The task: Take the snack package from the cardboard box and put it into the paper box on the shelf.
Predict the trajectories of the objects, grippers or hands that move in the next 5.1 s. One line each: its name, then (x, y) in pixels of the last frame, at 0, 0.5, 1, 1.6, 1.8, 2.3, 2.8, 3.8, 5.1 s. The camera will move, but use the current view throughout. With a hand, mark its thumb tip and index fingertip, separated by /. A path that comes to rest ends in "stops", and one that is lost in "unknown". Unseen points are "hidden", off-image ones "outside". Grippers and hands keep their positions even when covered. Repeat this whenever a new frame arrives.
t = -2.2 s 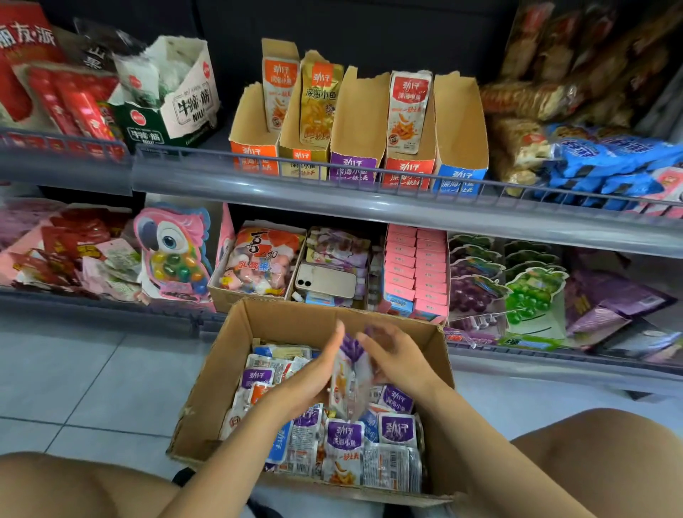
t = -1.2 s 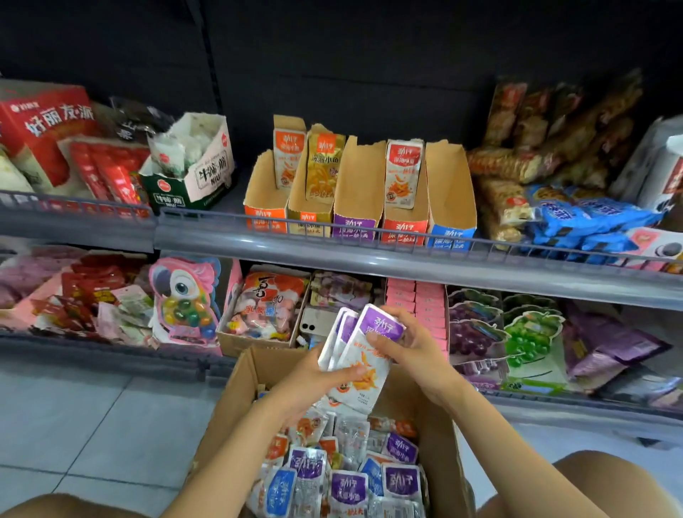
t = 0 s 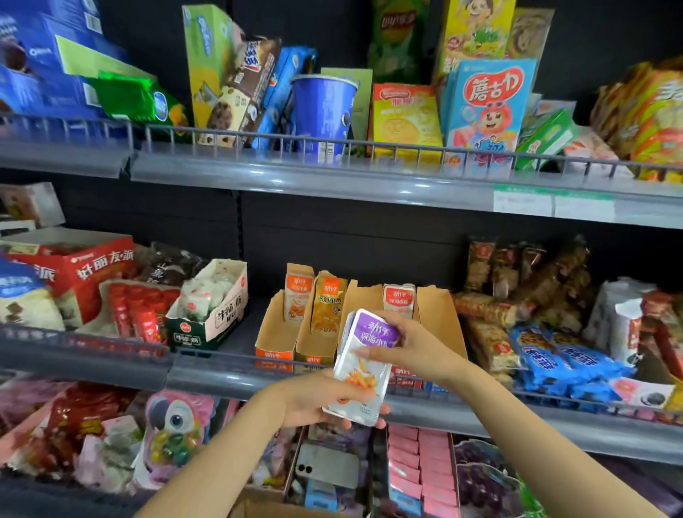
bunch of purple-and-white snack packets: (364, 366) (373, 336) (382, 290) (360, 311) stops
left hand: (376, 389)/(386, 388) (373, 350)/(373, 329) (348, 302)/(347, 299) (348, 330)/(343, 294) (349, 330)/(345, 293) (353, 329)/(345, 296) (349, 406)/(339, 361) outside (318, 499)/outside
right hand: (360, 350)/(359, 319) (380, 317)/(370, 315) (388, 286)/(393, 270) (356, 308)/(358, 282) (361, 308)/(361, 281) (361, 301)/(364, 273) (373, 389)/(366, 355) outside outside

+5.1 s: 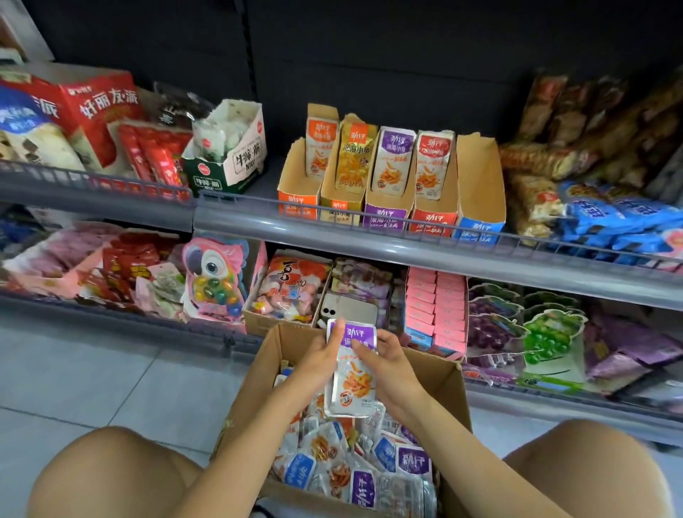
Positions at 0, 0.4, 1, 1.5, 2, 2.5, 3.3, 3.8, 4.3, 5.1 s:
bunch of purple-and-white snack packets: (352, 368) (373, 305) (390, 216) (410, 130) (391, 161) stops
bunch of purple-and-white snack packets: hidden hidden hidden hidden hidden hidden (416, 470) (409, 453) (403, 440) (370, 341)
orange-and-white snack packet: hidden hidden hidden hidden hidden hidden (284, 423) (284, 423) (284, 423) (332, 333)
left hand: (342, 318)/(347, 337) (374, 306)/(378, 298) (386, 211)/(392, 206) (386, 167)/(373, 144) (375, 183)/(373, 144) (383, 180)/(376, 142) (353, 358)/(346, 324) (348, 438)/(338, 412) (357, 415)/(346, 391) (375, 344)/(362, 335)
right hand: (351, 346)/(361, 337) (375, 280)/(383, 256) (395, 203)/(391, 183) (412, 120)/(425, 99) (387, 156)/(393, 129) (392, 153)/(397, 121) (390, 368)/(386, 339) (383, 461)/(399, 437) (388, 421)/(397, 426) (374, 344)/(379, 350)

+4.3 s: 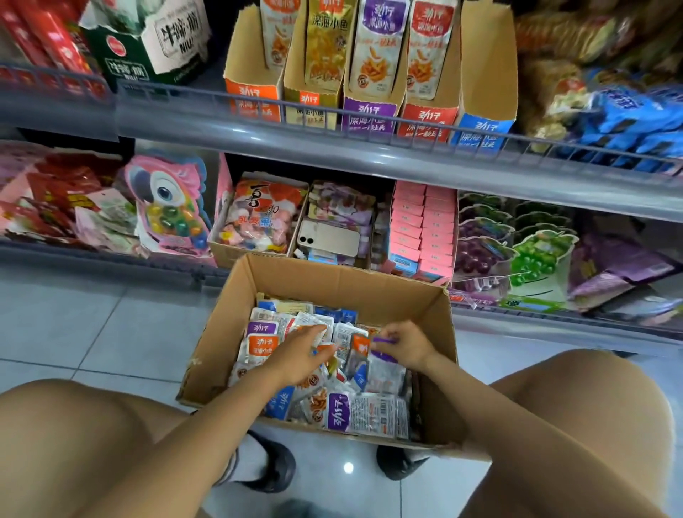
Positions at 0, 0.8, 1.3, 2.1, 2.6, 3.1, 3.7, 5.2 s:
bunch of purple-and-white snack packets: (385, 366) (349, 268) (363, 262) (374, 262) (364, 267) (335, 281) (357, 253) (387, 8)
orange-and-white snack packet: (257, 357) (302, 260) (276, 249) (312, 255) (321, 276) (321, 276) (304, 265) (308, 12)
left hand: (338, 345)/(327, 322) (355, 271)/(340, 262) (321, 251)/(314, 239) (337, 279)/(336, 257) (326, 252)/(348, 258) (343, 232)/(361, 258) (344, 269)/(347, 260) (340, 9)/(345, 11)
right hand: (370, 348)/(379, 352) (354, 271)/(360, 277) (373, 263)/(368, 265) (379, 262)/(372, 263) (377, 253)/(375, 246) (346, 243)/(323, 250) (372, 224)/(376, 223) outside

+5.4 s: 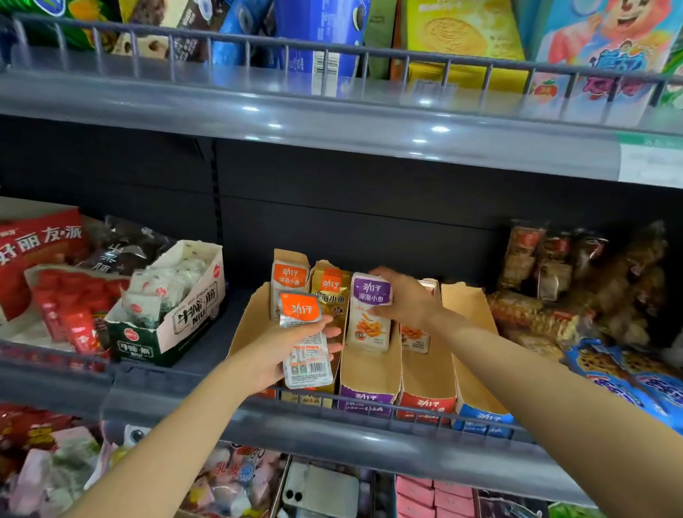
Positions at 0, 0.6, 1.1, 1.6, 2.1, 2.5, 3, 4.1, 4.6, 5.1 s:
orange-and-white snack packet: (304, 340) (308, 347) (293, 330) (278, 310) (291, 273) (292, 299) (291, 295) stops
left hand: (332, 323)/(337, 315) (328, 338)/(329, 329) (293, 354)/(292, 316) (245, 315)/(263, 319) (260, 319)/(257, 292) (255, 323)/(258, 296) (261, 325)/(261, 298) outside outside outside
right hand: (365, 309)/(367, 274) (352, 286)/(353, 269) (290, 311)/(303, 291) (286, 297)/(291, 269) (301, 252)/(301, 245) (294, 270)/(294, 267) (299, 265)/(302, 258) outside outside outside

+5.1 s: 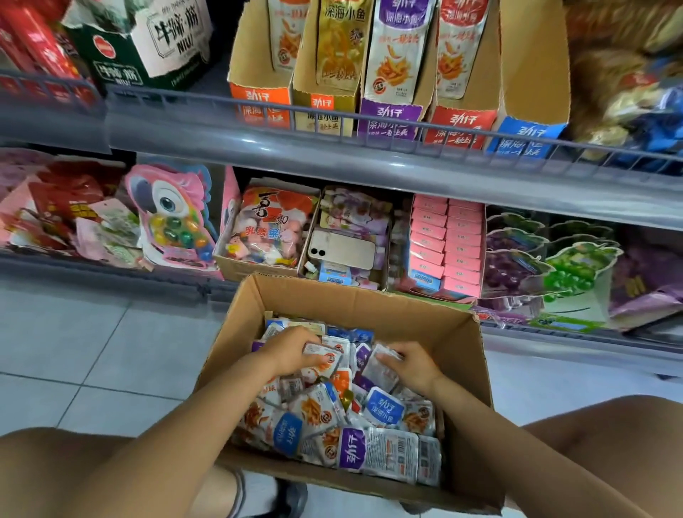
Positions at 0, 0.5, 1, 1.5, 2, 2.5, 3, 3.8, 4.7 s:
red-and-white snack packet: (319, 361) (298, 317) (346, 315) (320, 261) (329, 203) (319, 76) (326, 27) (418, 9) (461, 30)
purple-and-white snack packet: (379, 368) (389, 332) (357, 279) (357, 253) (394, 207) (410, 87) (395, 48) (391, 53) (391, 53)
left hand: (331, 355)/(324, 352) (287, 321)/(284, 314) (350, 333)/(346, 291) (350, 268)/(360, 255) (375, 242)/(361, 200) (354, 95)/(351, 68) (352, 32)/(353, 19) outside/(413, 15) (441, 71)/(437, 22)
right hand: (377, 354)/(378, 367) (408, 337)/(404, 318) (384, 293)/(369, 275) (377, 283)/(346, 258) (416, 170)/(418, 131) (443, 41)/(437, 15) outside outside outside

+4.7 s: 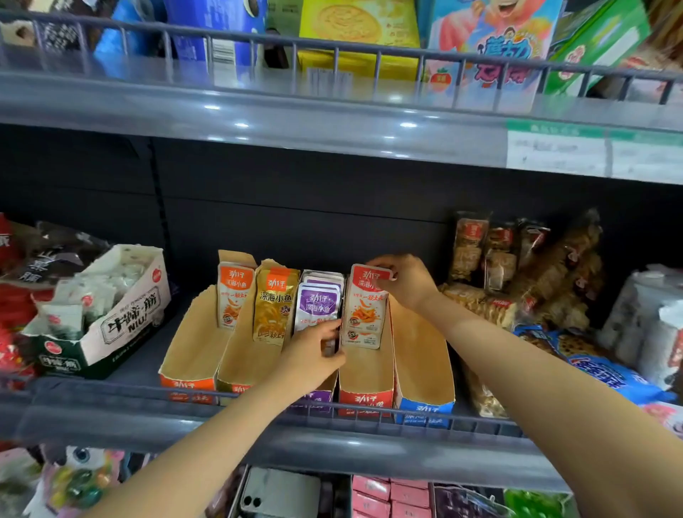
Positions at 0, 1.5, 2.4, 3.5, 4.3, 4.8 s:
red-and-white snack packet: (366, 305) (362, 322) stops
bunch of blue-and-white snack packets: hidden hidden outside outside outside (217, 490)
purple-and-white snack packet: hidden outside outside outside outside (281, 467)
left hand: (348, 351)/(343, 311) outside outside outside outside (250, 492)/(253, 463)
right hand: (370, 279)/(366, 266) outside outside outside outside/(297, 500) (307, 420)/(309, 373)

